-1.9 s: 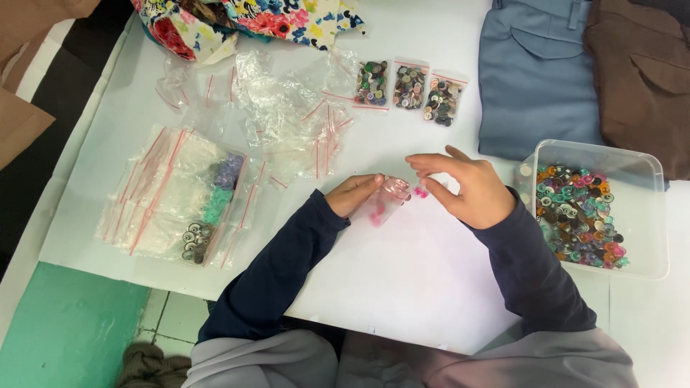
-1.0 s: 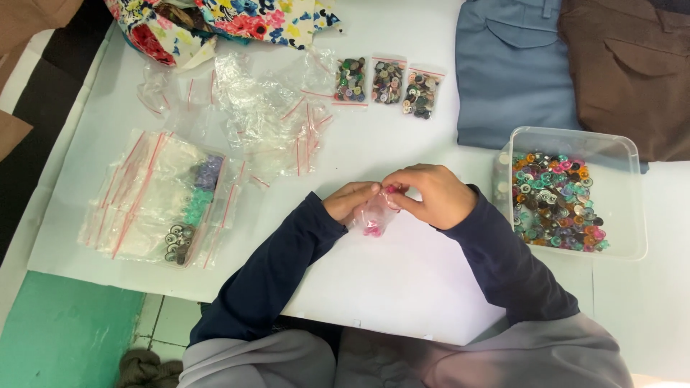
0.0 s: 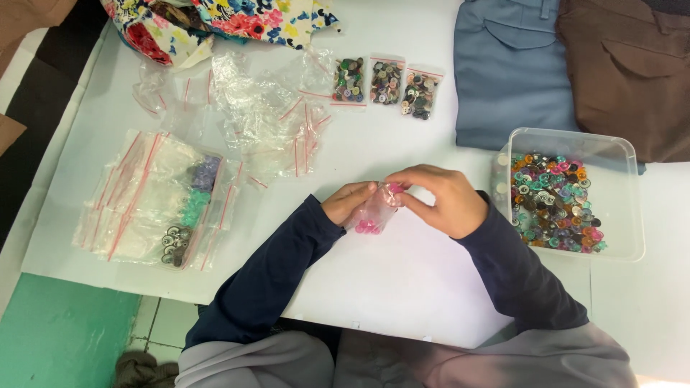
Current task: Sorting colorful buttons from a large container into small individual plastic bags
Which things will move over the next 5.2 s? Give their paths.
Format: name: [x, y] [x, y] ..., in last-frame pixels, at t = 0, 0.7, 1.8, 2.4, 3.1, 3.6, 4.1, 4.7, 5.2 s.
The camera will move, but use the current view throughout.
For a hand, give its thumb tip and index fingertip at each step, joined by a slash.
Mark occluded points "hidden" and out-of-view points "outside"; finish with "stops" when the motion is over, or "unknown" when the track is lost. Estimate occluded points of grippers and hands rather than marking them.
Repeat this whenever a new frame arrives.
small clear zip bag with pink buttons: [376, 210] [378, 208] [367, 190] [387, 172] [388, 170] [391, 179] [390, 188] [389, 166] [392, 168]
left hand: [376, 183]/[392, 193] [375, 183]/[393, 193] [350, 165]/[369, 149] [380, 196]/[379, 187] [381, 195]/[378, 195] [387, 197]/[382, 193] [382, 194]/[383, 187] [379, 182]/[381, 185] [379, 191]/[381, 185]
right hand: [396, 194]/[387, 182] [437, 192]/[434, 190] [371, 202]/[373, 194] [388, 194]/[389, 184] [390, 193]/[388, 181] [389, 191]/[389, 179] [399, 191]/[395, 175] [405, 180]/[399, 173] [399, 187]/[396, 175]

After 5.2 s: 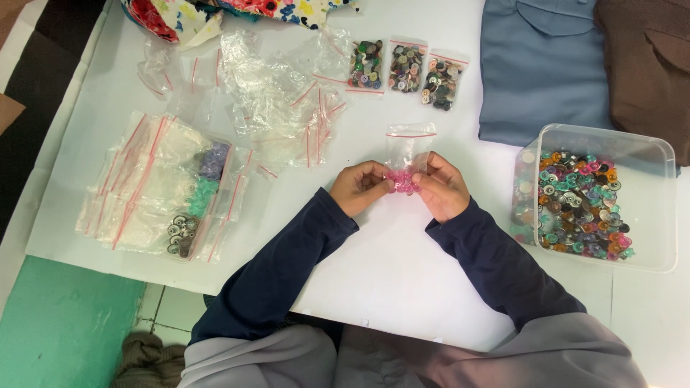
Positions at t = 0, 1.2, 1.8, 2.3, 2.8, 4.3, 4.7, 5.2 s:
small clear zip bag with pink buttons: [408, 158] [410, 161] [411, 164] [409, 164] [408, 162] [420, 163] [419, 169] [421, 173]
left hand: [393, 183]/[395, 175] [395, 194]/[396, 186] [396, 197]/[398, 187] [394, 186]/[391, 181] [395, 184]/[391, 181] [396, 193]/[392, 180] stops
right hand: [414, 179]/[411, 167] [402, 188]/[408, 168] [405, 186]/[410, 170] stops

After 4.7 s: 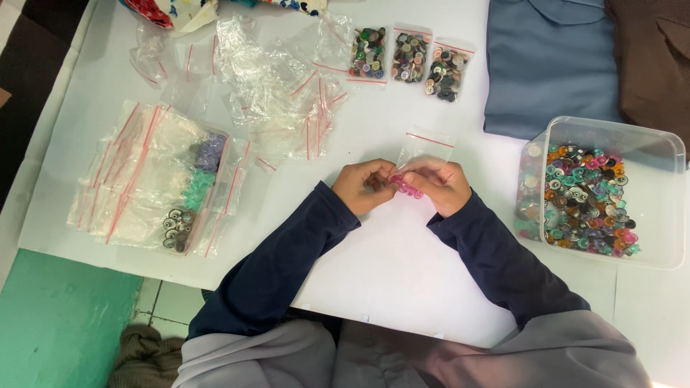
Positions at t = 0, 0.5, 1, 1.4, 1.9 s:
small clear zip bag with pink buttons: [420, 163] [423, 167] [420, 164] [400, 153] [404, 153]
left hand: [396, 188]/[397, 178] [398, 187]/[398, 176] [398, 186]/[398, 178] [392, 174]/[387, 169] [392, 172]/[389, 169]
right hand: [404, 175]/[403, 170] [405, 176]/[403, 168] [406, 175]/[410, 156] [398, 187]/[404, 171] [398, 185]/[403, 170]

